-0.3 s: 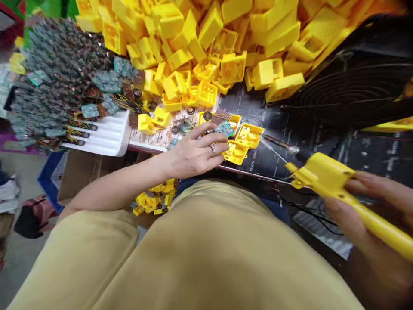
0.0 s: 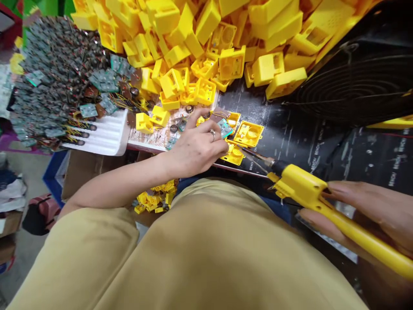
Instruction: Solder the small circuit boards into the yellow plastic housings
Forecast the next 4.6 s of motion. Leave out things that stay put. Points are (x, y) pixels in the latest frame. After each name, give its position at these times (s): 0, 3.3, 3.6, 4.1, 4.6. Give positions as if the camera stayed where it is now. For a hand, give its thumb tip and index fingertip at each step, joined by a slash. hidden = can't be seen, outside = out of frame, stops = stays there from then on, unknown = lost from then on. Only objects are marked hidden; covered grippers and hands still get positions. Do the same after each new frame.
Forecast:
yellow soldering gun: (302, 187) (308, 122) (275, 95) (284, 107) hidden
yellow plastic housing: hidden (231, 99) (239, 94) (214, 142) (212, 137)
yellow plastic housing: hidden (236, 129) (235, 125) (237, 151) hidden
left hand: (226, 148)/(219, 152) (217, 147)/(226, 128) (224, 107)/(235, 99) (210, 151)/(218, 128) (216, 153)/(220, 126)
right hand: (300, 210)/(328, 186) (252, 158)/(260, 146) (231, 139)/(240, 121) (249, 145)/(259, 133) unknown

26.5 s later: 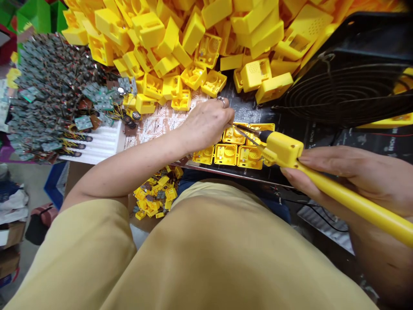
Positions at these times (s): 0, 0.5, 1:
left hand: (225, 120)/(225, 125) (225, 119)/(224, 125) (203, 107)/(206, 110)

